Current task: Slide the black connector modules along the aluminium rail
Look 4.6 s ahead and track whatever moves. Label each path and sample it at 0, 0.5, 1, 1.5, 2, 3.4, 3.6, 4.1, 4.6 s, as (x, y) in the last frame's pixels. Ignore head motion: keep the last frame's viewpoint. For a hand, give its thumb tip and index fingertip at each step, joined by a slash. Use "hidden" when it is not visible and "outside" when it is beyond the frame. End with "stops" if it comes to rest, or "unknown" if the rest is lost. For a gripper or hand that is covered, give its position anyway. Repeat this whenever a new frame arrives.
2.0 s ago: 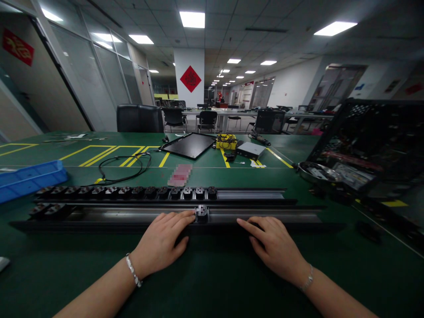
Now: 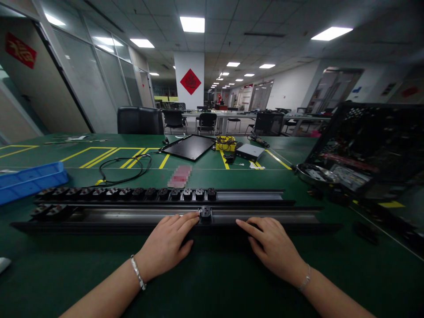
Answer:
right hand: (254, 236)/(237, 220) (254, 237)/(237, 220) (254, 241)/(236, 220) (253, 241)/(236, 220) (253, 240)/(236, 220) (252, 239)/(236, 219) (247, 238)/(233, 219) (231, 237)/(217, 222) (232, 237)/(218, 221)

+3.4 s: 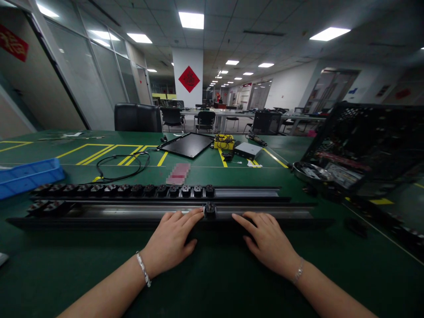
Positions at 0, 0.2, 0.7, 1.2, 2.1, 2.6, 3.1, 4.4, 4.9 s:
right hand: (249, 234)/(233, 215) (244, 233)/(231, 215) (229, 232)/(215, 218) (229, 232)/(216, 217) (230, 231)/(218, 218) stops

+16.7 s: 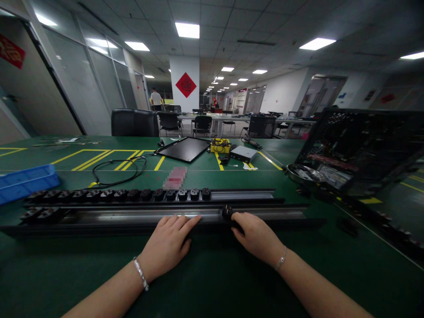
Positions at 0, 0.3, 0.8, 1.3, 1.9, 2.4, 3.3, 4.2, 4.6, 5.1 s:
right hand: (237, 228)/(232, 226) (237, 228)/(233, 226) (237, 228)/(233, 226) (237, 228)/(233, 225) (242, 229)/(234, 224) (242, 229)/(235, 224) (243, 231)/(235, 223) (243, 230)/(238, 224) (246, 231)/(238, 224) (246, 229)/(239, 224)

